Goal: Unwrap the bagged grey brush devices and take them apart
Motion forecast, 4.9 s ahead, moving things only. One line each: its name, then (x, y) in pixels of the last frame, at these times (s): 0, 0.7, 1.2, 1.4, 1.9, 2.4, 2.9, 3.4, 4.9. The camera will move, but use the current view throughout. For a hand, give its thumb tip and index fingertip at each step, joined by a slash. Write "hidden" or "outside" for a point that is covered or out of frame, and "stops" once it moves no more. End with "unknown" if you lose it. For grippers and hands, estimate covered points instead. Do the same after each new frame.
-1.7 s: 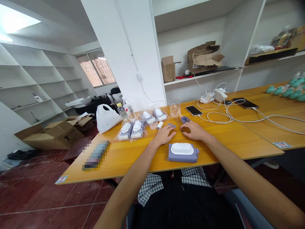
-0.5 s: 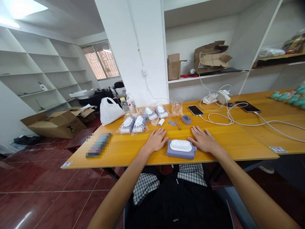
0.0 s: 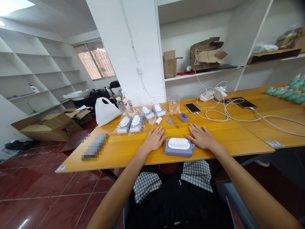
grey brush device with white bristle head: (179, 147) (179, 147) (179, 146) (178, 146) (172, 136) (172, 135) (172, 135) (170, 134) (169, 137)
left hand: (166, 137)/(165, 130) (165, 136)/(165, 131) (172, 156)/(173, 133) (173, 156)/(173, 135) (171, 146)/(167, 132) (170, 145)/(167, 130) (169, 144)/(165, 131) (165, 142)/(165, 133) (167, 147)/(165, 132)
right hand: (186, 136)/(188, 127) (186, 136)/(188, 127) (186, 135)/(187, 127) (186, 133)/(185, 128) (174, 137)/(172, 128) (175, 135)/(174, 129) (175, 140)/(174, 127) (176, 141)/(174, 130) (173, 145)/(172, 134)

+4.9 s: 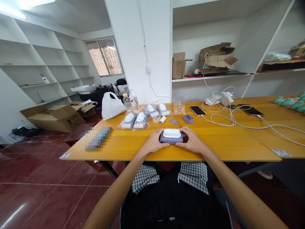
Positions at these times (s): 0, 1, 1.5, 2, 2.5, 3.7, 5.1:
grey brush device with white bristle head: (172, 136) (173, 135) (173, 135) (173, 134) (173, 131) (175, 141) (174, 142)
left hand: (170, 145)/(168, 130) (166, 139)/(168, 128) (167, 137)/(166, 128) (172, 141)/(168, 128) (164, 128)/(165, 129) (176, 151)/(174, 132) (176, 151)/(173, 140)
right hand: (176, 143)/(176, 132) (179, 141)/(176, 130) (176, 140)/(177, 130) (176, 141)/(176, 129) (176, 136)/(177, 128) (173, 139)/(169, 135) (175, 138)/(176, 143)

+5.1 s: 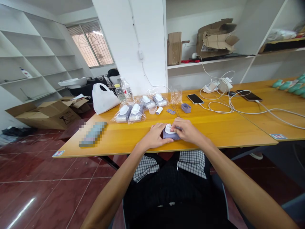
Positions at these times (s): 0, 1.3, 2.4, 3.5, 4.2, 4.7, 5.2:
left hand: (174, 141)/(170, 130) (170, 135)/(168, 132) (169, 134)/(166, 134) (170, 134)/(168, 121) (169, 147)/(166, 116) (169, 147)/(168, 121) (167, 145)/(170, 124)
right hand: (172, 128)/(173, 133) (170, 137)/(166, 129) (170, 134)/(166, 122) (168, 124)/(166, 120) (172, 146)/(164, 119) (171, 145)/(165, 123) (172, 144)/(166, 124)

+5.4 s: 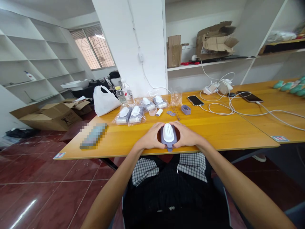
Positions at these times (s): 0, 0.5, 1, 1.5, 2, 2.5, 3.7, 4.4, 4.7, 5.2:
grey brush device with white bristle head: (169, 135) (168, 133) (166, 130) (166, 129) (166, 129) (165, 129) (169, 129) (170, 131) stops
left hand: (166, 148)/(169, 127) (170, 144)/(167, 124) (171, 138)/(163, 121) (171, 138)/(163, 121) (167, 138)/(163, 121) (168, 138)/(162, 122) (167, 138)/(162, 125) (169, 140)/(165, 125) (170, 141)/(165, 126) (171, 142)/(166, 128)
right hand: (172, 147)/(166, 127) (172, 140)/(169, 123) (171, 138)/(166, 124) (167, 134)/(166, 125) (168, 133)/(165, 125) (167, 133)/(165, 125) (176, 130)/(173, 123) (174, 131)/(172, 125) (173, 130)/(171, 126) (172, 131)/(169, 127)

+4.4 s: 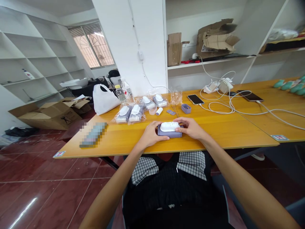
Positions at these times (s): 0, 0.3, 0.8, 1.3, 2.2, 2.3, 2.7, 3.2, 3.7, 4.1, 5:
right hand: (174, 130)/(172, 123) (172, 129)/(171, 125) (172, 130)/(169, 125) (169, 133)/(168, 123) (172, 129)/(172, 128) (172, 129)/(172, 129) (174, 129)/(175, 129) (176, 126)/(179, 124) (172, 127)/(172, 122) (171, 136)/(168, 121) (170, 142)/(166, 124)

